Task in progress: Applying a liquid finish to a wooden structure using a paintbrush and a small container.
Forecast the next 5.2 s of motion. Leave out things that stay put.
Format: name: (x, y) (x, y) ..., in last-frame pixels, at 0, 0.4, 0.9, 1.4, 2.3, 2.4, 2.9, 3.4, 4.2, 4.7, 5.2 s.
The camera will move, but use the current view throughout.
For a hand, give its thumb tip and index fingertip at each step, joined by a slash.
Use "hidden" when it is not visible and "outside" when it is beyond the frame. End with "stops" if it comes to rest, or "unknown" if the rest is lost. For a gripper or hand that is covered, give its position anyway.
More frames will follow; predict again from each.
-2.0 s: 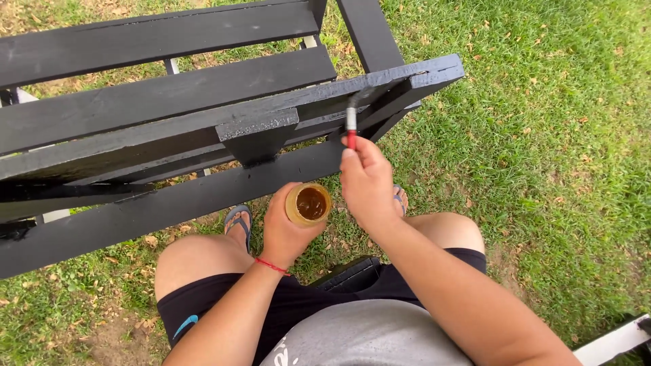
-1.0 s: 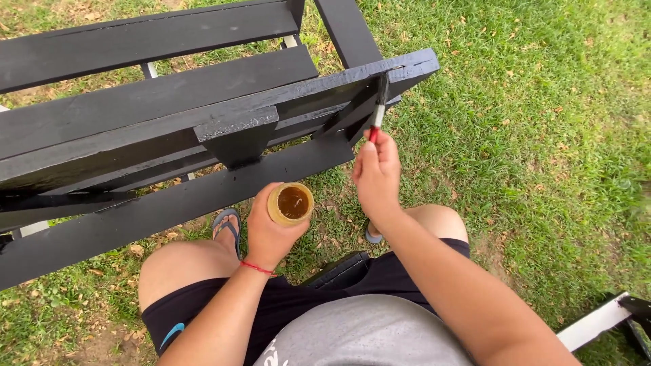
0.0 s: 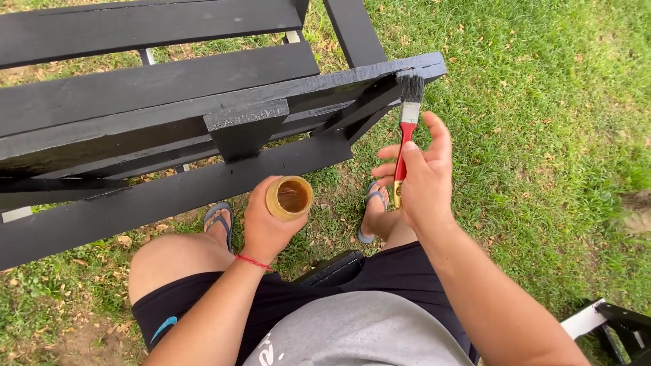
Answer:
small glass jar of varnish: (289, 198) (287, 197) (287, 198) (284, 199) (275, 200) (276, 200) (279, 199) stops
red-handled paintbrush: (408, 130) (456, 135) (411, 115) (353, 162) (360, 143) (370, 136) (367, 145) (358, 137) (383, 119) (456, 90) (397, 84)
left hand: (304, 214)/(283, 177) (302, 213)/(281, 177) (303, 213)/(280, 177) (299, 214)/(277, 177) (292, 214)/(268, 179) (291, 215)/(268, 179) (295, 212)/(274, 178) (300, 210)/(275, 177) (305, 212)/(281, 178) stops
right hand: (410, 147)/(420, 119) (464, 159)/(459, 143) (406, 114)/(392, 107) (367, 197)/(343, 170) (360, 146)/(345, 154) (373, 140)/(355, 143) (367, 152)/(349, 152) (365, 144)/(345, 150) (387, 122)/(366, 121) (459, 93)/(464, 96) (403, 81)/(444, 101)

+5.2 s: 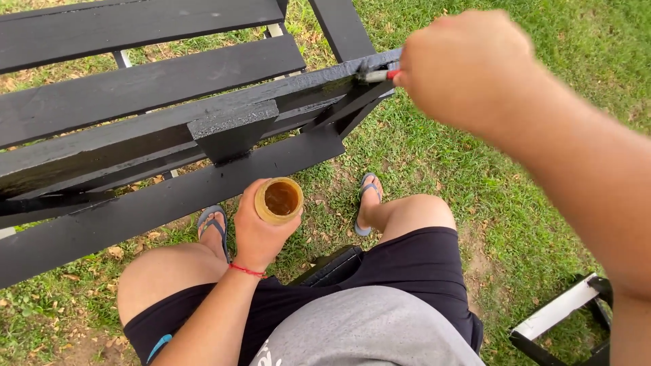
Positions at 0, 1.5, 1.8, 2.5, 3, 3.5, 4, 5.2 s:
small glass jar of varnish: (279, 200) (280, 203) (278, 205) (271, 209) (262, 212) stops
red-handled paintbrush: (390, 75) (359, 132) (288, 145) (348, 138) (289, 158) (327, 147) (293, 157) (307, 137)
left hand: (302, 212)/(274, 182) (300, 212)/(275, 182) (300, 212)/(277, 183) (295, 215)/(266, 185) (287, 216)/(254, 187) stops
right hand: (396, 72)/(439, 91) (357, 143)/(339, 145) (292, 152)/(286, 150) (344, 145)/(336, 145) (297, 164)/(292, 170) (327, 155)/(315, 157) (298, 163)/(295, 169) (313, 149)/(309, 150)

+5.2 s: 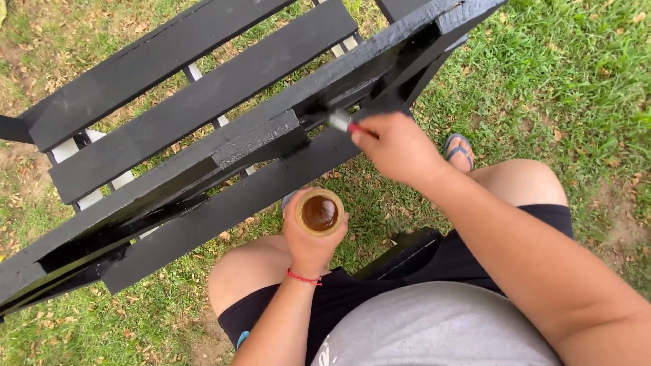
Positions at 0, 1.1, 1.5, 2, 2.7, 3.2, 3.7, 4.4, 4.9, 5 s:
red-handled paintbrush: (352, 127) (346, 132) (391, 126) (343, 151) (356, 140) (356, 153) (356, 148) (369, 134) (372, 137) (361, 148)
right hand: (359, 140)/(357, 140) (350, 144)/(346, 131) (388, 143)/(384, 139) (347, 163)/(347, 149) (356, 155)/(350, 150) (359, 167)/(352, 165) (360, 161)/(354, 163) (374, 145)/(359, 150) (375, 145)/(364, 152) (367, 154)/(359, 168)

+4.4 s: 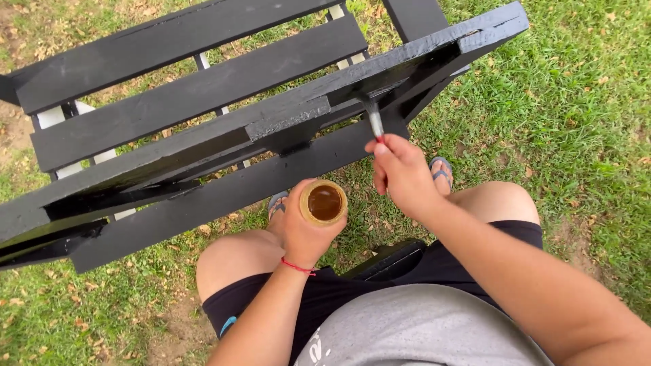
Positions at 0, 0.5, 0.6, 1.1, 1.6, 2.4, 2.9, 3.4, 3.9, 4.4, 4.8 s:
red-handled paintbrush: (379, 136) (378, 142) (368, 150) (365, 140) (370, 128) (375, 126) (381, 141) (383, 148) (392, 146) stops
left hand: (343, 212)/(315, 179) (342, 212)/(314, 179) (342, 212)/(315, 177) (343, 214)/(314, 178) (345, 213)/(321, 180) (342, 214)/(328, 183) (344, 212)/(323, 179) stops
right hand: (383, 147)/(368, 150) (380, 149)/(368, 155) (372, 156)/(363, 168) (372, 150)/(359, 157) (375, 136)/(357, 142) (380, 137)/(363, 140) (386, 151)/(366, 152) (389, 162)/(389, 159) (398, 164)/(400, 160) (396, 165)/(398, 156) (398, 161)/(394, 158)

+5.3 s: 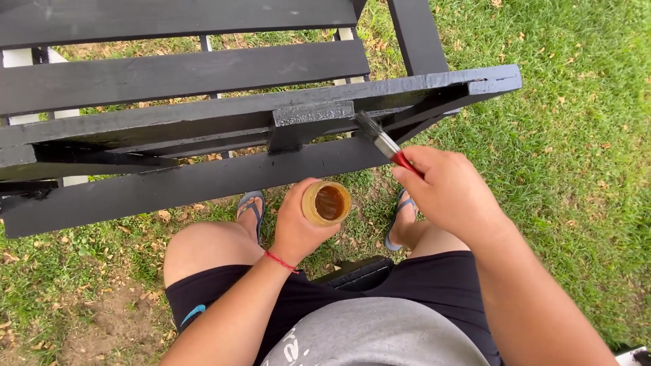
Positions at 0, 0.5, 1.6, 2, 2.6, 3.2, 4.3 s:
red-handled paintbrush: (398, 156) (401, 143) (365, 137) (402, 131) (386, 136) (395, 148) (367, 168)
right hand: (402, 172)/(398, 164) (404, 158)/(407, 166) (367, 147)/(365, 136) (401, 144)/(389, 144) (386, 145)/(381, 141) (393, 164)/(380, 158) (370, 178)/(362, 173)

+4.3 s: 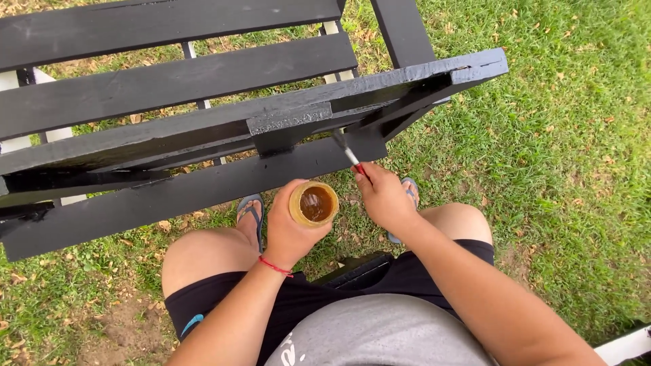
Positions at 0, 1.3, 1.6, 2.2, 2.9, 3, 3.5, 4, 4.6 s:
small glass jar of varnish: (313, 204) (331, 220) (374, 292) (447, 362) outside outside (448, 356) (441, 328) (375, 255)
red-handled paintbrush: (357, 166) (416, 195) (530, 292) (536, 354) outside outside outside outside (482, 257)
left hand: (327, 221)/(307, 181) (348, 239)/(326, 194) (392, 312)/(372, 256) (453, 363)/(440, 312) outside/(441, 327) (450, 365)/(439, 326) (452, 354)/(432, 306) (450, 335)/(430, 289) (397, 275)/(378, 228)
right hand: (360, 176)/(353, 172) (418, 205)/(422, 187) (575, 317)/(541, 303) unknown

